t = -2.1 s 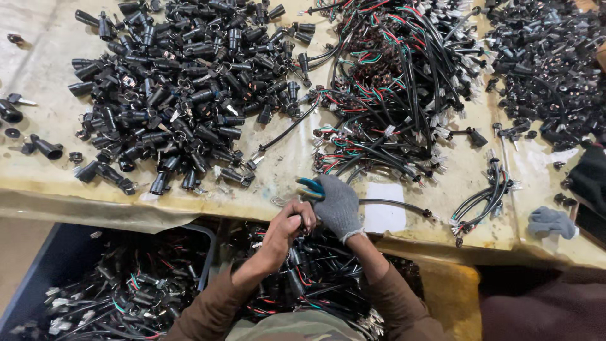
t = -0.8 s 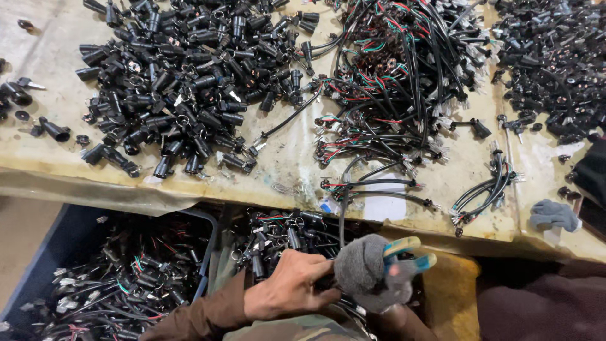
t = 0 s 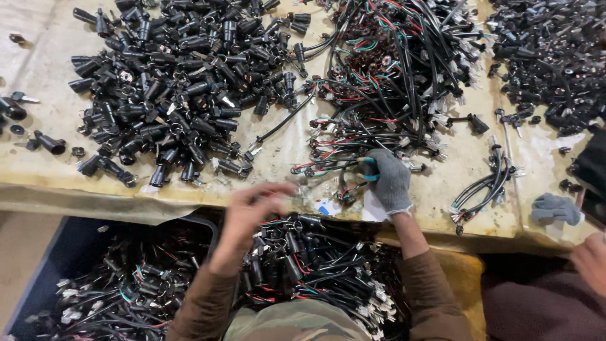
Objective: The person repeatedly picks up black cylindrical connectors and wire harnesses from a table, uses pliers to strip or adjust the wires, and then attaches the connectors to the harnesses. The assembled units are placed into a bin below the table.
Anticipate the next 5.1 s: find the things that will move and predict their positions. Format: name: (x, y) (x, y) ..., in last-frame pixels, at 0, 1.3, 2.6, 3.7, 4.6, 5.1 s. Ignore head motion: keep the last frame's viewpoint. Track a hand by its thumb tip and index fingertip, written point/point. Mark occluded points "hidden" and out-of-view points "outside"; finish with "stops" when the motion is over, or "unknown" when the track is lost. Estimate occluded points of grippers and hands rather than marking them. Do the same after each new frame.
blue-handled pliers: (369, 170) (354, 151) (414, 219) (311, 187) (408, 263) (346, 242)
black cylindrical connector: (232, 168) (237, 167) (239, 176) (294, 211) (315, 238) (313, 244)
black wire harness: hidden (371, 149) (370, 175) (368, 162) (385, 191) (326, 198)
left hand: (281, 206)/(290, 190) (239, 182)/(240, 160) (283, 187)/(281, 172) (315, 241)/(308, 207) (327, 251)/(325, 238) (324, 259)/(319, 242)
right hand: (362, 167)/(369, 159) (335, 150)/(336, 149) (379, 206)/(379, 201) (307, 191)/(318, 182) (359, 247)/(366, 235) (330, 247)/(339, 240)

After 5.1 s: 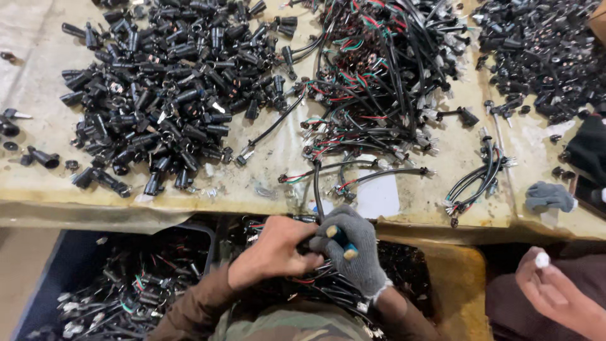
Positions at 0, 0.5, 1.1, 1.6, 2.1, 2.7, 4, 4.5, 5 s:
blue-handled pliers: (339, 242) (411, 267) (400, 291) (357, 178) (360, 163) (355, 181) (389, 172) (346, 176) (320, 188)
black cylindrical connector: (306, 245) (328, 284) (327, 283) (276, 258) hidden hidden hidden hidden hidden
black cylindrical connector: hidden hidden hidden hidden hidden hidden hidden (230, 122) (276, 191)
black wire harness: (318, 199) (331, 231) (333, 235) (307, 230) (342, 277) hidden hidden hidden hidden
black wire harness: (382, 173) (382, 173) (382, 173) (382, 173) (377, 172) (372, 170) (383, 153) (393, 156) (353, 150)
left hand: (318, 260)/(312, 243) (339, 305)/(338, 277) (334, 290)/(339, 273) (299, 255)/(304, 241) (297, 319)/(317, 305) (290, 324)/(308, 307) (250, 153)/(255, 136) (246, 123)/(231, 113) (265, 187)/(281, 186)
right hand: (324, 248)/(332, 240) (555, 245)/(559, 245) (537, 228)/(525, 228) (345, 183)/(358, 171) (353, 161)/(361, 153) (344, 179)/(349, 166) (365, 164)/(370, 158) (343, 183)/(343, 168) (320, 199)/(321, 176)

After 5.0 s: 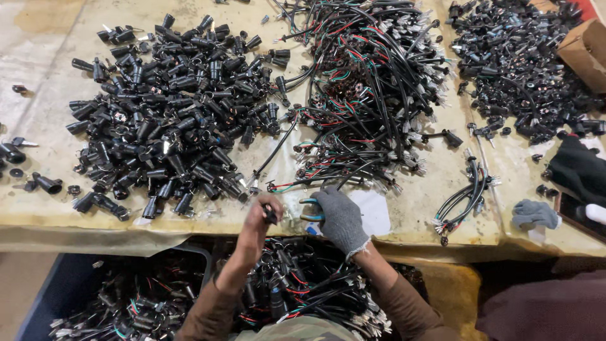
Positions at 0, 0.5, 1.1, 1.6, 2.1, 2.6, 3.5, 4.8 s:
blue-handled pliers: (312, 210) (297, 211) (292, 213) (292, 214) (291, 218) (297, 214) (345, 267) (395, 302)
black cylindrical connector: (270, 213) (256, 203) (266, 201) (268, 203) (268, 203) (269, 205) (302, 260) (315, 303)
black wire harness: (352, 176) (352, 176) (352, 176) (352, 176) (352, 176) (352, 176) (336, 195) (347, 244)
left hand: (260, 210)/(275, 208) (272, 206)/(266, 199) (278, 200)/(270, 194) (280, 202)/(271, 194) (280, 203)/(272, 195) (282, 204)/(272, 197) (311, 274)/(315, 257) (334, 315)/(335, 294)
right hand: (313, 221)/(313, 198) (302, 222)/(297, 200) (300, 226)/(292, 200) (301, 228)/(294, 200) (301, 229)/(292, 204) (304, 223)/(297, 203) (317, 266)/(325, 250) (383, 284)/(364, 284)

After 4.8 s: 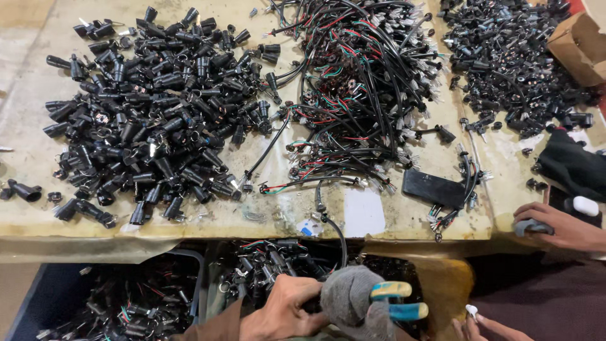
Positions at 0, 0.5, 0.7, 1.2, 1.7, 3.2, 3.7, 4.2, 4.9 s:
blue-handled pliers: (393, 301) (550, 123) (397, 149) (273, 195) (285, 213) (304, 252) (308, 245) (379, 264) (451, 216)
black cylindrical connector: hidden hidden hidden hidden (195, 187) (286, 258) (284, 257) (313, 298) (284, 285)
black wire harness: (342, 244) (326, 302) (326, 279) hidden hidden hidden hidden hidden hidden
black wire harness: (311, 182) (311, 182) (311, 182) (327, 178) (347, 173) (287, 210) (290, 211) (317, 237) (325, 287)
left hand: (332, 314)/(332, 293) (286, 322)/(305, 309) (292, 322)/(312, 298) (289, 322)/(306, 295) (210, 203)/(211, 178) (298, 271)/(301, 253) (297, 273)/(287, 261) (325, 310)/(320, 293) (283, 331)/(307, 314)
right hand: (381, 284)/(361, 284) (588, 96)/(555, 104) (383, 154)/(381, 146) (276, 193)/(274, 181) (289, 214)/(287, 202) (300, 264)/(298, 243) (288, 254)/(292, 241) (373, 286)/(353, 286) (387, 188)/(397, 184)

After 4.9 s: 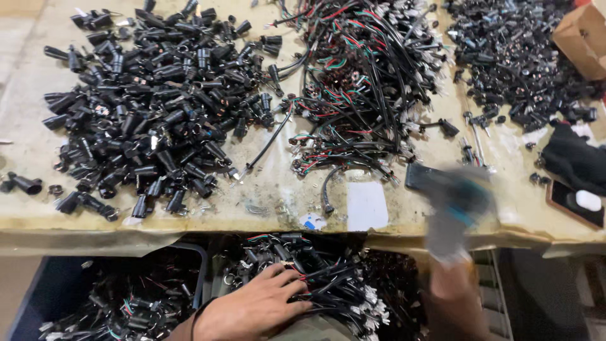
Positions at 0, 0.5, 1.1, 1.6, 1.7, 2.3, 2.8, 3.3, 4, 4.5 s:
blue-handled pliers: (459, 208) (325, 149) (301, 210) (300, 207) (299, 205) (307, 191) stops
white earbud case: (588, 200) (588, 200) (588, 200) (588, 200) (588, 200) (468, 157) (432, 145) (349, 196) (300, 212) (424, 171)
black cylindrical connector: hidden hidden hidden (238, 164) (236, 163) (239, 161) (235, 158) (223, 173) (223, 173) hidden
black wire harness: hidden (328, 167) (360, 185) (341, 188) stops
left hand: (288, 320)/(312, 303) (281, 274)/(291, 252) (223, 168)/(233, 149) (241, 177)/(232, 160) (244, 174)/(231, 160) (244, 169)/(232, 154) (244, 167)/(231, 152) (294, 201)/(289, 180) (300, 188)/(301, 188) (255, 180)/(250, 173)
right hand: (395, 179)/(405, 175) (321, 147)/(326, 141) (304, 210)/(306, 199) (304, 214)/(302, 194) (302, 211)/(301, 192) (412, 141)/(434, 135) (413, 149)/(430, 142) (348, 195)/(354, 176) (300, 220)/(314, 179) (409, 178)/(427, 157)

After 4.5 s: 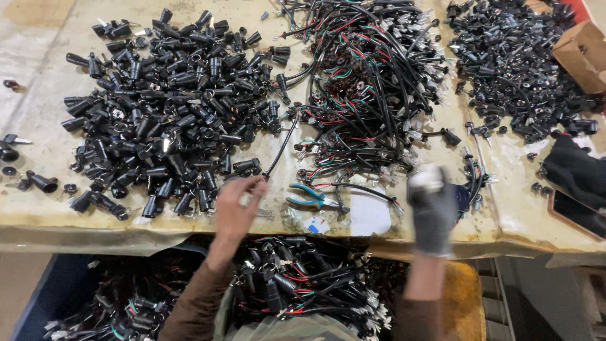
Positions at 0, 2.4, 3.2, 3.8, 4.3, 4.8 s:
blue-handled pliers: (312, 200) (312, 200) (296, 220) (303, 206) (300, 211) (303, 216)
black cylindrical connector: hidden (235, 182) (232, 180) (288, 195) (283, 220) (280, 242)
left hand: (263, 186)/(259, 179) (229, 185)/(224, 179) (237, 187)/(227, 174) (288, 203)/(295, 186) (281, 220)/(291, 224) (276, 234)/(285, 237)
right hand: (413, 187)/(430, 167) (572, 229)/(569, 217) (306, 223)/(307, 210) (304, 215)/(309, 201) (300, 221)/(305, 203) (309, 218)/(313, 210)

